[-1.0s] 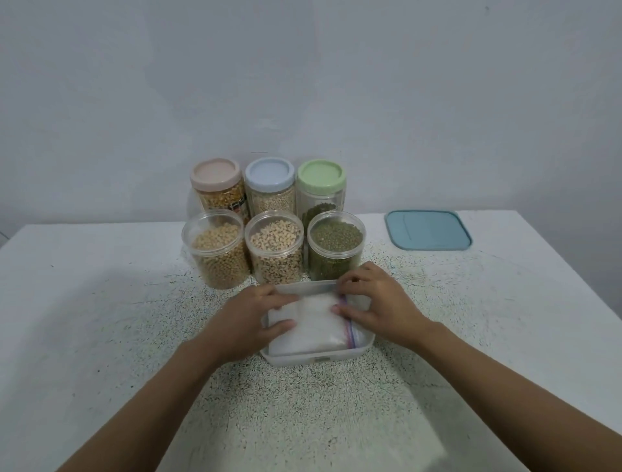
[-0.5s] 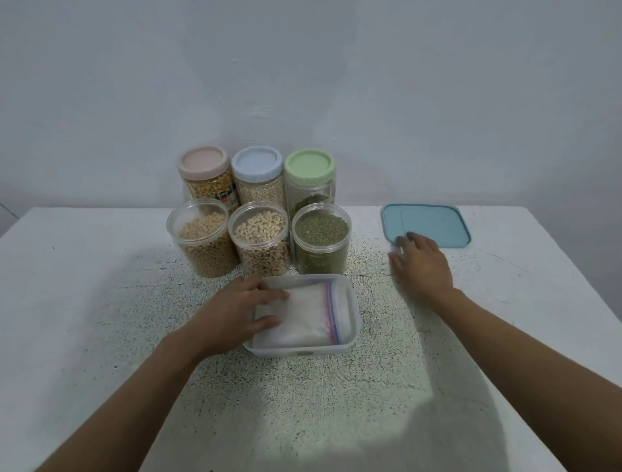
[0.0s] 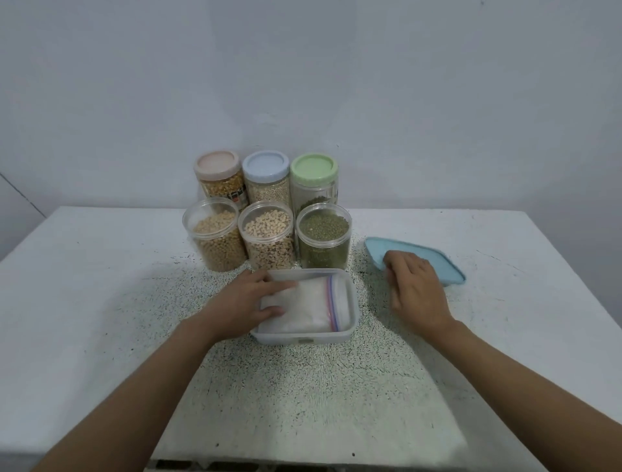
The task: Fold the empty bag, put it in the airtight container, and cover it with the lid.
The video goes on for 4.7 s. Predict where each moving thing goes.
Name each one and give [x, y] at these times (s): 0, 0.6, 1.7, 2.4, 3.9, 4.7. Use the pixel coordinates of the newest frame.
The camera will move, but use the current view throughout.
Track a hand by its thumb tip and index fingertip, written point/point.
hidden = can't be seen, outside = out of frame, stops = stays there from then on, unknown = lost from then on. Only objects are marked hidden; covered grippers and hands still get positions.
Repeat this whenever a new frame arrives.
light blue rectangular lid: [416, 261] [352, 293] [300, 303] [302, 301] [380, 283] [381, 231]
translucent rectangular container: [304, 308] [304, 308] [304, 308] [304, 308] [376, 291] [378, 243]
left hand: [286, 307]/[295, 280] [282, 291]/[286, 281] [260, 278]/[256, 271] [255, 266]/[260, 274] [325, 281]/[329, 289] [363, 262]/[359, 262]
right hand: [390, 267]/[388, 269] [328, 243]/[322, 241] [314, 287]/[331, 265] [330, 274]/[331, 265] [393, 270]/[408, 249] [383, 221]/[398, 201]

